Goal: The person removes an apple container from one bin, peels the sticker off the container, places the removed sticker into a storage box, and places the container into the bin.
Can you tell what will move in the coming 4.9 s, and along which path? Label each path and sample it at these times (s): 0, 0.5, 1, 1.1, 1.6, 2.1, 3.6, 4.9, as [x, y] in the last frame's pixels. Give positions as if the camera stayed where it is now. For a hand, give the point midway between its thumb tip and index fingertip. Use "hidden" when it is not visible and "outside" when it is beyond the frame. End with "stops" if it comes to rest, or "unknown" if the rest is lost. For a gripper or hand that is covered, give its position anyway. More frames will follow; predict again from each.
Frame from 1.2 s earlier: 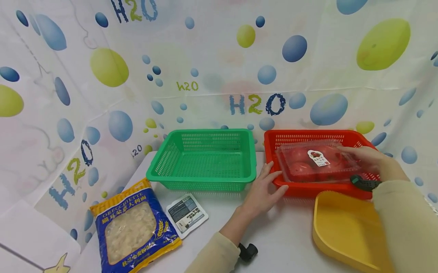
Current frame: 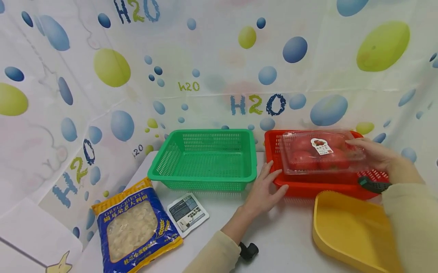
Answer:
clear plastic container of red fruit: [322, 153] [324, 144] [302, 141] [297, 142] [270, 146] [255, 164] [250, 218] [251, 217]
white fruit label sticker: [322, 146] [324, 135] [303, 133] [297, 134] [270, 139] [255, 158] [252, 211] [254, 213]
left hand: [279, 177] [279, 167] [252, 146] [246, 145] [218, 140] [202, 155] [203, 200] [208, 205]
right hand: [340, 140] [340, 132] [322, 129] [315, 129] [295, 133] [287, 154] [284, 210] [283, 206]

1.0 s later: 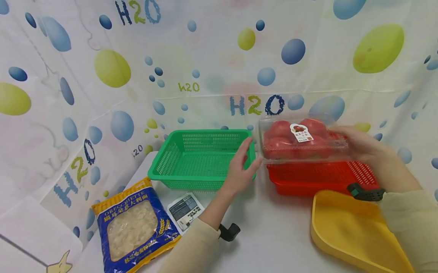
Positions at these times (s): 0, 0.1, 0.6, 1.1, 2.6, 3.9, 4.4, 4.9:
clear plastic container of red fruit: [300, 141] [295, 141] [269, 145] [254, 163] [250, 216] stops
white fruit label sticker: [301, 133] [295, 134] [269, 138] [255, 157] [252, 209] stops
left hand: [252, 146] [246, 144] [218, 140] [203, 154] [203, 199] [208, 204] [208, 203] [209, 198]
right hand: [319, 129] [313, 129] [293, 132] [286, 154] [283, 208] [282, 205] [283, 202] [284, 186]

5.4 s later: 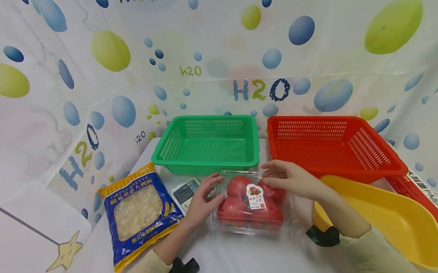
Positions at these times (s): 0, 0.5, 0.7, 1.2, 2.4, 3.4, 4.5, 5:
white fruit label sticker: [256, 197] [256, 197] [256, 198] [256, 199] [285, 187] [339, 209] stops
right hand: [258, 177] [246, 184] [244, 186] [244, 189] [279, 175] [329, 197] [318, 184] [287, 184]

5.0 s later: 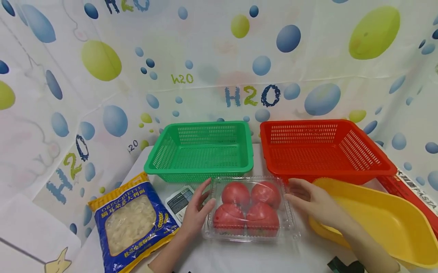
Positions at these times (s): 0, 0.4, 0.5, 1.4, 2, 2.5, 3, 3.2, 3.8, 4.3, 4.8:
clear plastic container of red fruit: [248, 208] [248, 208] [248, 207] [246, 206] [245, 207] [246, 207] [242, 189] [240, 179] [230, 153] [215, 137] [208, 132]
left hand: [207, 189] [206, 191] [206, 192] [205, 192] [203, 191] [198, 188] [191, 171] [189, 162] [181, 161] [180, 177] [172, 175]
right hand: [281, 187] [278, 190] [277, 192] [273, 195] [275, 198] [278, 192] [273, 173] [268, 165] [255, 143] [239, 129] [227, 123]

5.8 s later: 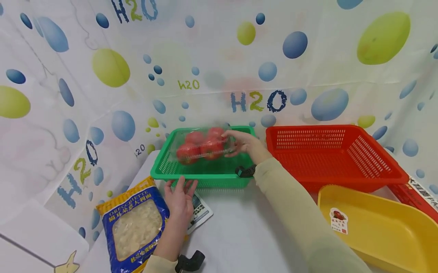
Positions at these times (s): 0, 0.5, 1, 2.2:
right hand: [219, 135] [218, 140] [221, 146] unknown

